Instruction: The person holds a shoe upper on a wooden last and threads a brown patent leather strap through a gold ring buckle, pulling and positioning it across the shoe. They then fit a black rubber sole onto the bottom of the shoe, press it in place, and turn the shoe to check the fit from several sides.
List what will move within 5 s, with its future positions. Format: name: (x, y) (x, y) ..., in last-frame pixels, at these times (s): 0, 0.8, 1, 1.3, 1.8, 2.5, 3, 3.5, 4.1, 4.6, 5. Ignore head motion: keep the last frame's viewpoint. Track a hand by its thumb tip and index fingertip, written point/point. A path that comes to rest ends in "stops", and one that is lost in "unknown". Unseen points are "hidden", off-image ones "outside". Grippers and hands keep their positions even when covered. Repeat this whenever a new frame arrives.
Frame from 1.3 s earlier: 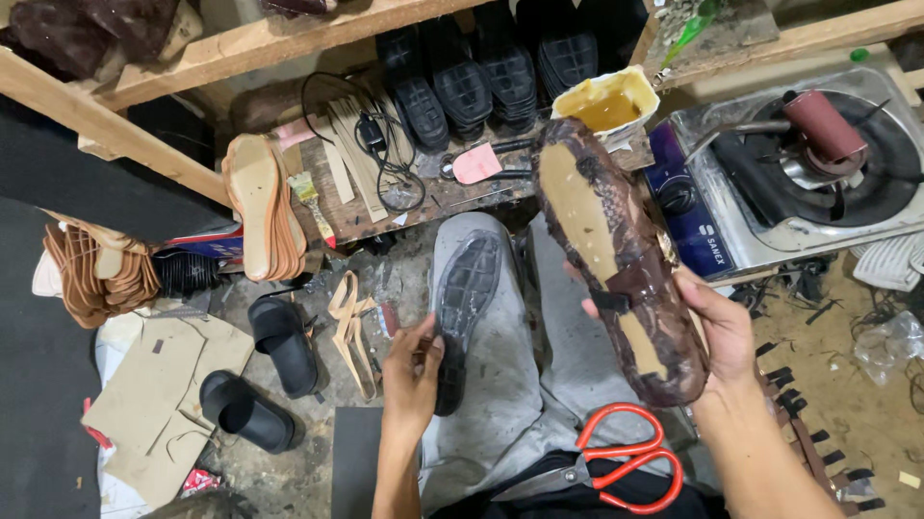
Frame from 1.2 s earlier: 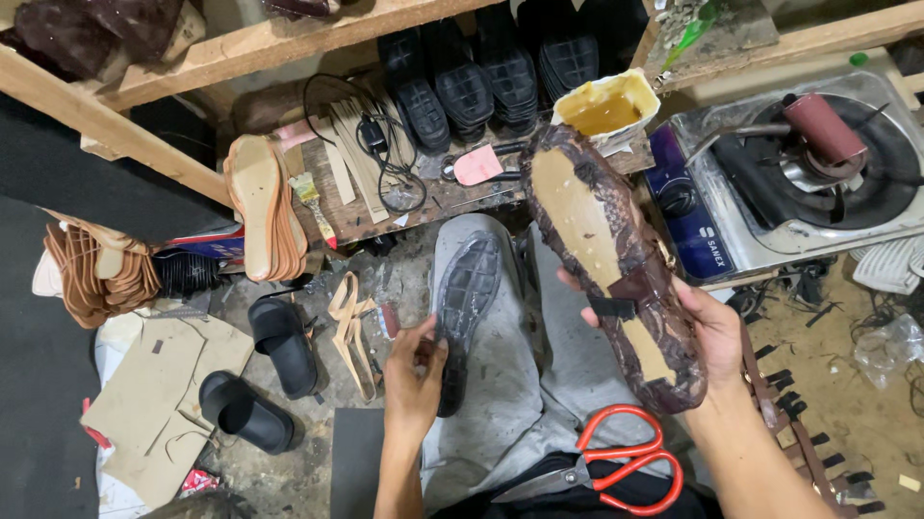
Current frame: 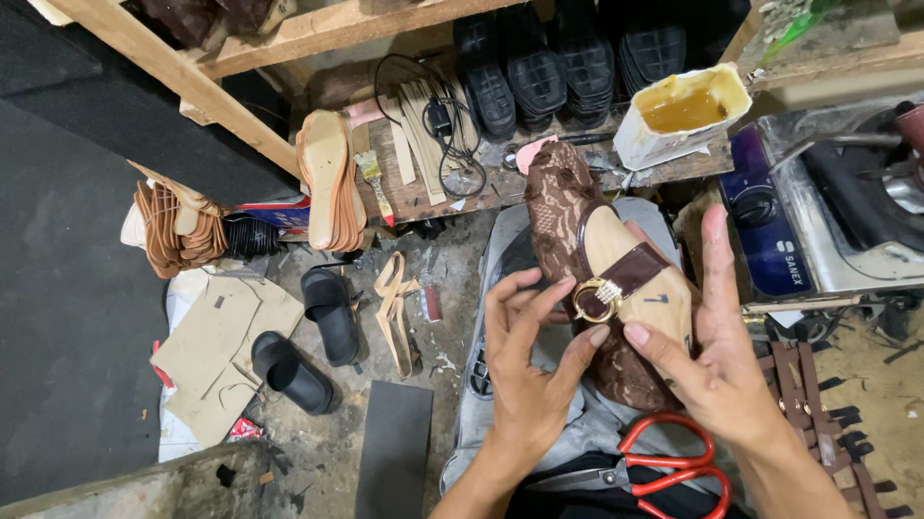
brown lace shoe upper with gold buckle on a wooden last: (606, 277) (603, 257) (615, 276) (624, 288) (621, 281) (621, 280) (625, 299) (626, 299) (628, 299) (628, 296) (618, 304)
left hand: (600, 333)/(569, 281) (588, 331)/(566, 294) (566, 329)/(538, 287) (571, 339)/(556, 307) (580, 333)/(572, 313) (558, 323)/(563, 312) (576, 336)/(571, 317) (575, 334)/(573, 315) (578, 332)/(576, 313) (577, 330)/(575, 311) (539, 309)/(539, 280)
right hand: (631, 331)/(718, 206) (624, 347)/(736, 226) (648, 333)/(731, 205) (664, 328)/(685, 214) (647, 329)/(733, 211) (652, 335)/(748, 211) (676, 331)/(680, 225) (672, 329)/(687, 225) (674, 329)/(688, 227) (670, 325)/(684, 223) (655, 336)/(678, 232)

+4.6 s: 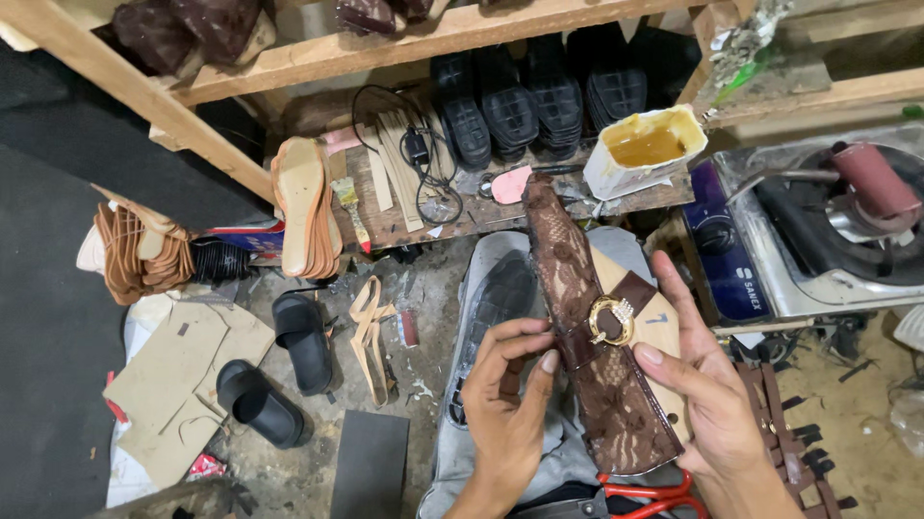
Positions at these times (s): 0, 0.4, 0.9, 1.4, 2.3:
brown lace shoe upper with gold buckle on a wooden last: (599, 326) (590, 333) (586, 335) (577, 330) (613, 343)
left hand: (552, 359)/(549, 340) (514, 339)/(514, 310) (521, 336)/(521, 304) (531, 338)/(529, 302) (507, 360)/(463, 303)
right hand: (639, 355)/(649, 255) (626, 365)/(644, 263) (612, 377)/(658, 270) (595, 373)/(661, 264) (659, 389)/(698, 291)

